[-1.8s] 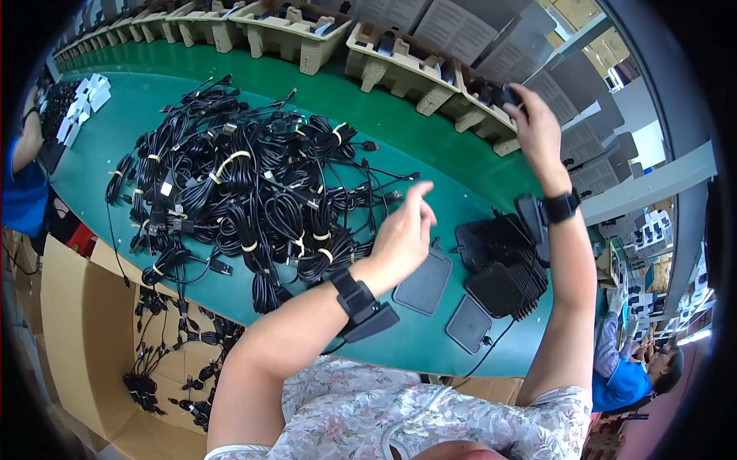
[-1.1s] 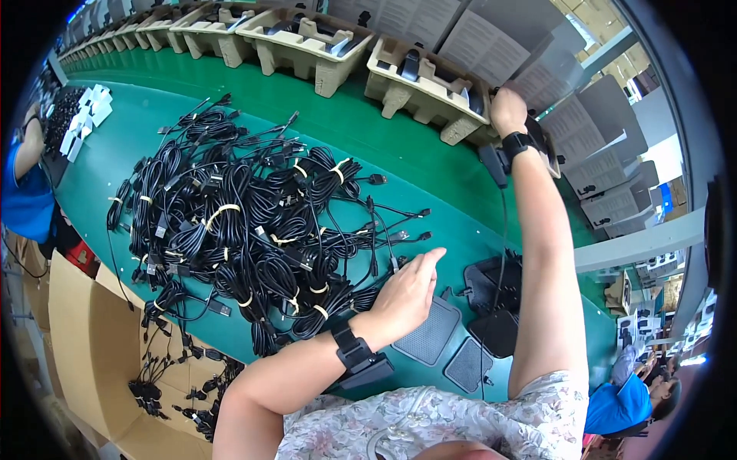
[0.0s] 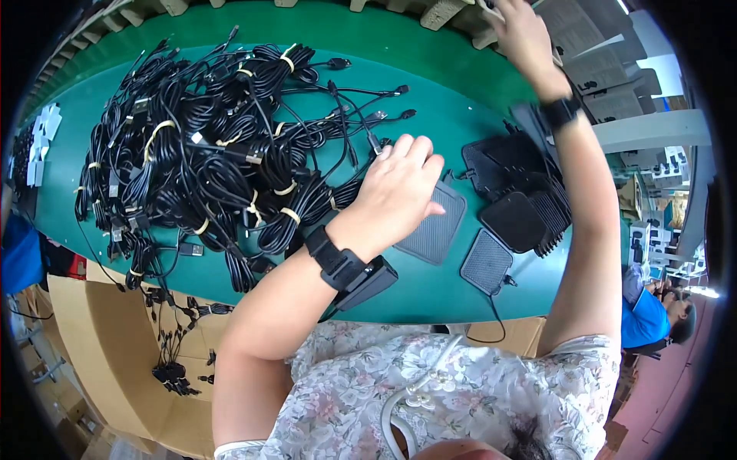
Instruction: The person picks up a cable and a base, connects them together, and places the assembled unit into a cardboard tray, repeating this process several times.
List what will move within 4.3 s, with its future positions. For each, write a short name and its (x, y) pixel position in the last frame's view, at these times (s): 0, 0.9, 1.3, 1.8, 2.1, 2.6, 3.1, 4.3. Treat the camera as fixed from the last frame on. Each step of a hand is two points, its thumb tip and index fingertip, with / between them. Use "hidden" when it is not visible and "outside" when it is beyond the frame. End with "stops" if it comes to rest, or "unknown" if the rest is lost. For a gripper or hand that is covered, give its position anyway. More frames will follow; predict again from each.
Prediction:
flat black square base: (433, 223) (434, 65) outside outside outside outside outside hidden
coiled black USB cable: (286, 62) (286, 62) (286, 62) (282, 67) (361, 34) (441, 106) (462, 162) hidden
left hand: (428, 187)/(440, 161) (373, 115)/(375, 75) (391, 132)/(401, 96) (413, 146)/(427, 131) (411, 108)/(432, 91) (454, 132)/(465, 142) (453, 131)/(460, 164) (424, 136)/(410, 119)
right hand: (490, 11)/(489, 7) (458, 60)/(470, 51) outside (308, 57)/(287, 35) (385, 46)/(375, 23) (455, 119)/(450, 96) (462, 184)/(434, 131) outside

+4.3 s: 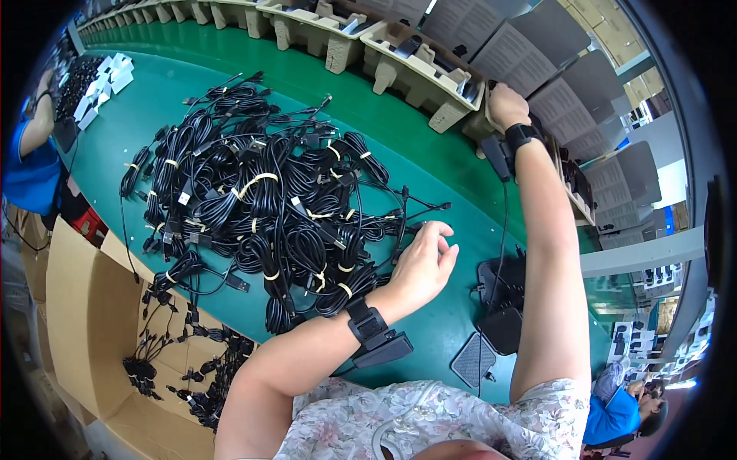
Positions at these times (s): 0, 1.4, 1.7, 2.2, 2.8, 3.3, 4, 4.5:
flat black square base: hidden hidden (521, 273) (496, 220) (508, 90) (489, 85) (496, 106) (496, 106)
coiled black USB cable: (364, 156) (364, 156) (364, 156) (364, 156) (364, 156) (364, 156) (437, 151) (467, 242)
left hand: (453, 250)/(446, 233) (446, 262)/(452, 245) (447, 259)/(452, 243) (473, 241)/(476, 245) (463, 230)/(465, 248) (469, 243)/(466, 254) (471, 241)/(470, 241) (466, 231)/(469, 224)
right hand: (493, 93)/(498, 96) (527, 172)/(539, 165) (520, 264)/(528, 252) (532, 219)/(520, 218) (515, 103)/(513, 111) (497, 92)/(506, 103) (438, 144)/(438, 137) (483, 255)/(485, 228)

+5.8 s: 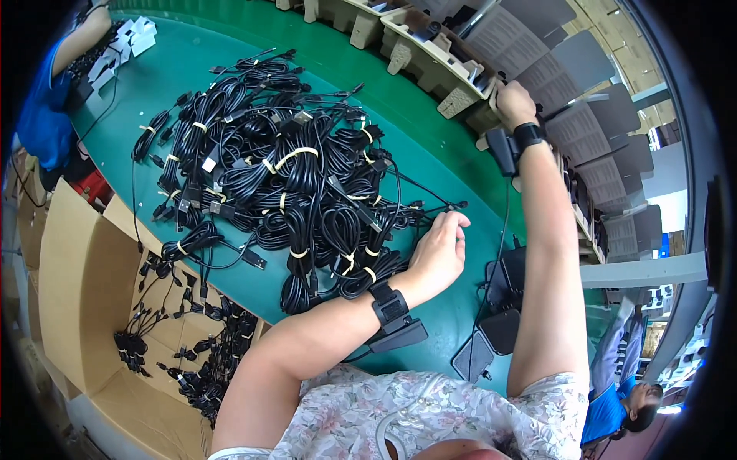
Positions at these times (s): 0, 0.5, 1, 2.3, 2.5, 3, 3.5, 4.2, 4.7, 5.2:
flat black square base: hidden hidden hidden (522, 99) (514, 75) (514, 88) (515, 103) stops
coiled black USB cable: (366, 136) (366, 136) (366, 136) (366, 136) (366, 136) (366, 136) (406, 116) (525, 220) (474, 261) (475, 243)
left hand: (458, 242)/(463, 223) (456, 244)/(464, 229) (455, 243)/(462, 228) (469, 232)/(458, 207) (469, 237)/(459, 211) (465, 238)/(461, 216) (467, 242)/(469, 231) (477, 222)/(482, 214) (475, 227)/(485, 244) (476, 230)/(470, 223)
right hand: (499, 86)/(509, 88) (503, 97)/(511, 87) (517, 103)/(517, 94) (544, 86)/(543, 75) (533, 61)/(535, 56) (474, 73)/(474, 63) (406, 145)/(412, 120) (528, 245)/(544, 232) (500, 241)/(531, 214) (480, 255)/(478, 231)

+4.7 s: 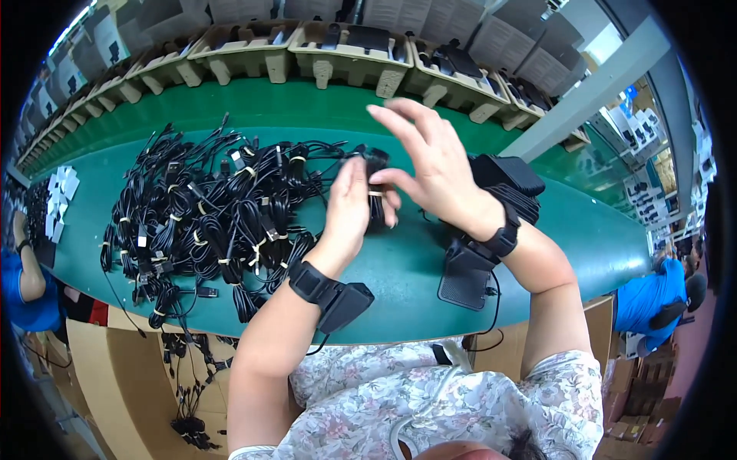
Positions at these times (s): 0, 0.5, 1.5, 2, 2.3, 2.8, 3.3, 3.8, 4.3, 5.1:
coiled black USB cable: (374, 190) (381, 175) hidden hidden hidden hidden hidden hidden hidden hidden
flat black square base: hidden hidden hidden hidden hidden (488, 173) (461, 157) (410, 151) (407, 159) (358, 16)
flat black square base: hidden hidden hidden hidden hidden hidden hidden (395, 206) (390, 196) (383, 180)
left hand: (361, 161)/(386, 169) (369, 163)/(368, 161) (377, 175)/(347, 151) (376, 180)/(352, 155) (369, 178)/(350, 156) (373, 178)/(358, 158) (382, 178)/(369, 160) (391, 178)/(372, 164) (366, 152)/(385, 151) (385, 174)/(388, 171)
right hand: (381, 156)/(381, 113) (390, 182)/(373, 162) (339, 25)/(344, 27) (343, 42)/(345, 36) (359, 53)/(357, 39) (478, 161)/(485, 145) (462, 138)/(464, 130) (413, 118)/(415, 117) (389, 118)/(375, 115) (363, 0)/(370, 1)

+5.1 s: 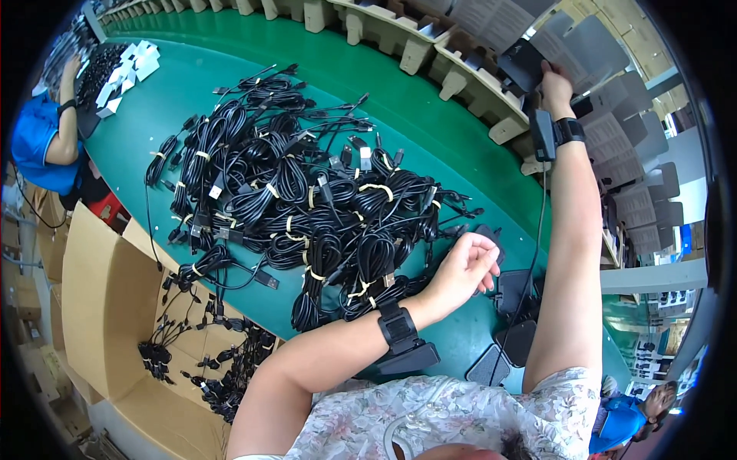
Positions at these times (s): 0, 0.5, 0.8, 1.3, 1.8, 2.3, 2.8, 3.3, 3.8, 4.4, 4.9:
flat black square base: (522, 66) (523, 80) (523, 89) (523, 89) (523, 89) (523, 89) (523, 89) hidden hidden hidden hidden
coiled black USB cable: (375, 193) (375, 193) (374, 197) (491, 231) (580, 250) (551, 281) (547, 244) (547, 64) hidden hidden hidden
left hand: (494, 254)/(495, 250) (500, 258)/(496, 252) (498, 262)/(494, 246) (512, 285)/(516, 267) (527, 297)/(531, 249) (502, 309)/(501, 309) (492, 247)/(486, 234) (487, 272)/(486, 252) (483, 273)/(485, 253) (474, 277)/(479, 264) (468, 262)/(479, 238)
right hand: (539, 57)/(542, 61) (498, 68)/(503, 64) (385, 191)/(384, 166) (477, 254)/(483, 212) (581, 247)/(588, 230) (557, 276)/(551, 240) (533, 254)/(545, 225) (541, 71)/(551, 56) (508, 68)/(511, 69) (510, 81)/(512, 84) (531, 137)/(538, 125)

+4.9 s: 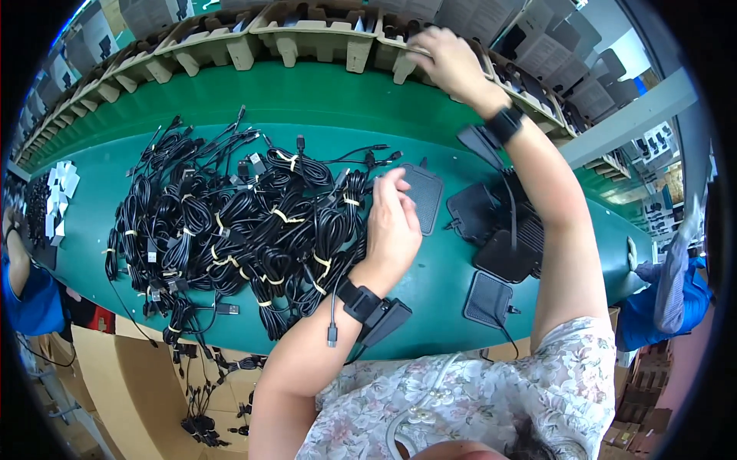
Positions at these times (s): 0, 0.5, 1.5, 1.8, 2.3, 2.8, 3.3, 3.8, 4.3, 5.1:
flat black square base: (419, 198) (421, 200) (369, 6) (364, 9) (385, 17) (385, 17) hidden hidden hidden hidden
coiled black USB cable: hidden hidden hidden hidden (353, 195) (353, 195) (353, 195) (341, 163) (380, 184) (462, 167)
left hand: (407, 204)/(405, 177) (392, 193)/(387, 159) (409, 201)/(397, 164) (407, 200)/(402, 164) (400, 197)/(395, 163) (398, 196)/(397, 167) (424, 207)/(429, 197) (440, 199)/(440, 180) (441, 177)/(428, 150) (430, 189)/(445, 182)
right hand: (412, 59)/(414, 46) (438, 202)/(416, 169) (374, 7)/(383, 21) (374, 25)/(384, 23) (492, 130)/(497, 119) (515, 172)/(516, 164) (352, 166)/(353, 148) (331, 182)/(339, 150) (391, 197)/(393, 178) (471, 167)/(450, 179)

